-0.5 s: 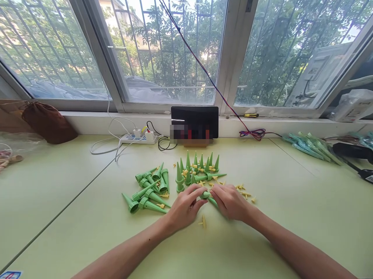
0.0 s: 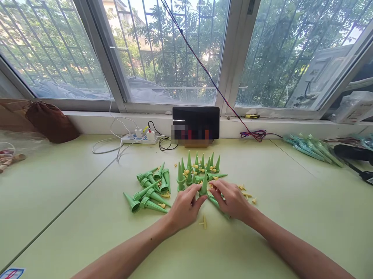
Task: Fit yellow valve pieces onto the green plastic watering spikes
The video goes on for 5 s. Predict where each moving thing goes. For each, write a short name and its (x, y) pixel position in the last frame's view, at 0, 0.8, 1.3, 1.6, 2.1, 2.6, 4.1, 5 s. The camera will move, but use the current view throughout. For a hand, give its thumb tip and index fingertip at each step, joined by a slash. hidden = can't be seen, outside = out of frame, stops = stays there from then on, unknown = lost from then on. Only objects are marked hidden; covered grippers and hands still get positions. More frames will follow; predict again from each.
left hand: (204, 195)/(204, 191) (203, 194)/(195, 203) (203, 195)/(206, 193) (202, 194)/(207, 189) (201, 187)/(200, 193) (204, 192)/(201, 196) (203, 193)/(202, 194) (203, 196)/(209, 189)
right hand: (213, 190)/(209, 188) (211, 194)/(206, 191) (213, 193)/(215, 202) (212, 193)/(214, 201) (211, 194)/(206, 189) (212, 195)/(207, 192) (211, 193)/(206, 188) (212, 195)/(215, 203)

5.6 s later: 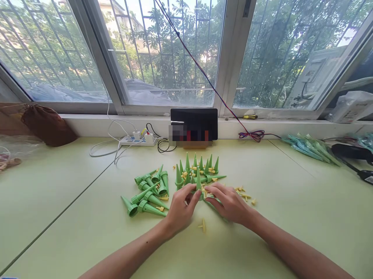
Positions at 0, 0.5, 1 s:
green plastic watering spike: (199, 185) (202, 189) (204, 192)
small yellow valve piece: (205, 193) (208, 197) (210, 200)
left hand: (200, 190)/(200, 194) (203, 194)/(203, 202) (205, 200)/(205, 201)
right hand: (209, 198)/(204, 192) (211, 199)/(208, 200) (213, 200)/(212, 204)

